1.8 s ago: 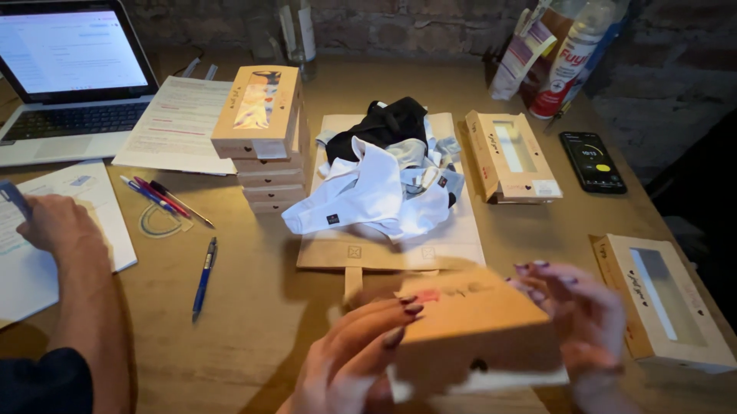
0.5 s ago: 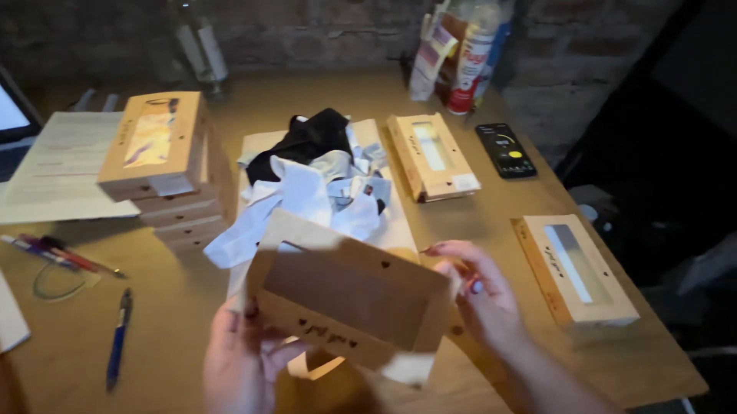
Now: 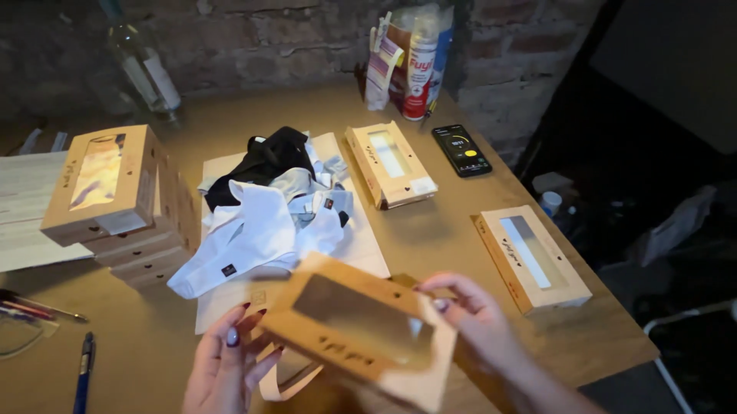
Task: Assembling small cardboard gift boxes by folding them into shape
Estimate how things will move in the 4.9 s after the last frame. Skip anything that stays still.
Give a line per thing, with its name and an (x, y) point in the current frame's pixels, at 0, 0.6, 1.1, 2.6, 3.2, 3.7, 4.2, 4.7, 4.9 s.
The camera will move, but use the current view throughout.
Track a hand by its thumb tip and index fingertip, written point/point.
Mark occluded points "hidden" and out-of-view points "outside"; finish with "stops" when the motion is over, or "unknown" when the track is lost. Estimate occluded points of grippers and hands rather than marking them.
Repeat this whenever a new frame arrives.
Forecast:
kraft cardboard gift box with window: (359, 328) (556, 243) (533, 249) (422, 273) stops
kraft cardboard gift box with window: (390, 161) (390, 161) (390, 161) (381, 159) (417, 197) (381, 373) (369, 343) (377, 344) (371, 348)
left hand: (231, 335)/(241, 309) (231, 331)/(254, 317) (235, 341)/(256, 324) (264, 352)/(285, 351) (293, 372)/(293, 360) outside/(324, 394) (341, 412)/(304, 374) (327, 365)/(341, 361) (314, 375)/(333, 336)
right hand: (433, 307)/(424, 290) (610, 261)/(608, 249) (597, 262)/(603, 256) (404, 219)/(395, 180) (453, 143)/(446, 127) (381, 337)/(345, 315) (472, 328)/(450, 323) (431, 347)/(406, 331) (430, 347)/(400, 335)

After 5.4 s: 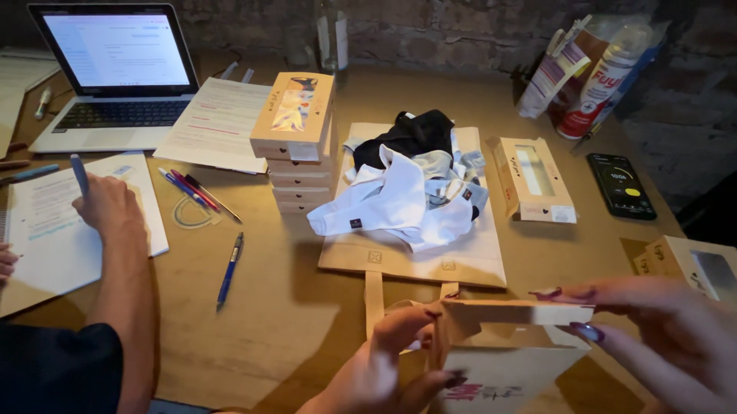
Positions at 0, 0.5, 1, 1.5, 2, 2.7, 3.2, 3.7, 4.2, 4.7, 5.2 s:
kraft cardboard gift box with window: (509, 354) (503, 350) (499, 347) (507, 351) (526, 369) (533, 333) (525, 313) (495, 339) (488, 334) (491, 336) (483, 336)
left hand: (447, 376)/(425, 312) (442, 368)/(449, 322) (442, 361)/(455, 331) (450, 381)/(446, 358) (461, 390)/(453, 335) outside/(494, 407) (463, 374)/(464, 354) (436, 353)/(434, 308) (457, 362)/(418, 296) (451, 360)/(407, 289) (447, 363)/(428, 288)
right hand: (602, 338)/(590, 290) (618, 364)/(560, 326) (590, 359)/(553, 330) (604, 381)/(550, 328) (591, 338)/(573, 274) (558, 266)/(555, 208) (586, 287)/(618, 199) (533, 379)/(575, 319) (517, 360)/(558, 313) (538, 364)/(564, 308) (542, 368)/(521, 283)

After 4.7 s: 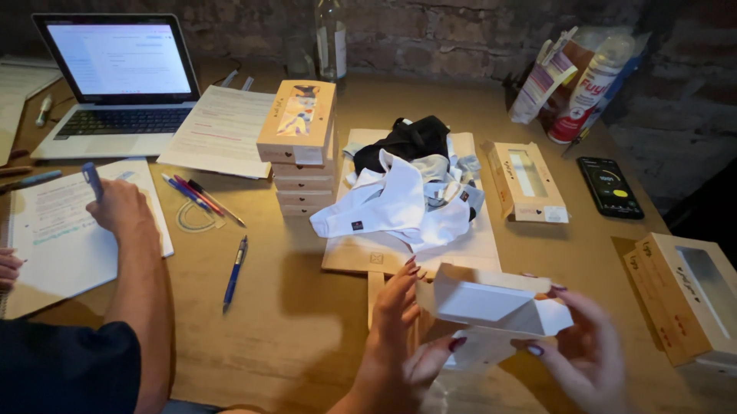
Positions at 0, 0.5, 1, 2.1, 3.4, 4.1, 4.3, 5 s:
kraft cardboard gift box with window: (493, 322) (485, 322) (489, 334) (492, 319) (503, 336) (498, 347) (505, 338) (501, 339)
left hand: (457, 344)/(414, 278) (453, 346)/(434, 276) (455, 344)/(439, 301) (453, 342)/(453, 310) (452, 337)/(454, 315) (452, 346)/(440, 304) (452, 340)/(458, 313) (446, 351)/(453, 330)
right hand: (537, 349)/(560, 296) (541, 349)/(519, 273) (532, 344)/(515, 305) (541, 338)/(538, 306) (541, 363)/(603, 316) (558, 364)/(558, 327) (564, 378)/(564, 344) (564, 378)/(556, 350)

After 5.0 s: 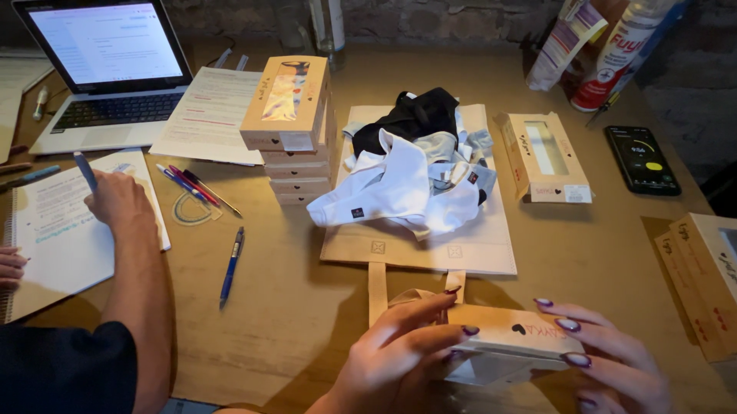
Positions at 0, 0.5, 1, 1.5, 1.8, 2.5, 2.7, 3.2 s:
kraft cardboard gift box with window: (509, 347) (508, 347) (506, 348) (505, 355) (507, 351) (488, 304) (615, 259) outside
left hand: (446, 361)/(454, 338) (457, 341)/(454, 305) (460, 347)/(454, 305) (472, 352)/(462, 311) (462, 335)/(447, 284) (399, 303)/(389, 255) (411, 307)/(412, 277) (409, 308)/(426, 293)
right hand: (582, 389)/(573, 360) (582, 389)/(577, 365) (578, 390)/(571, 370) (557, 383)/(548, 364) (541, 373)/(552, 355) (550, 317)/(556, 264) (693, 267)/(707, 230) outside

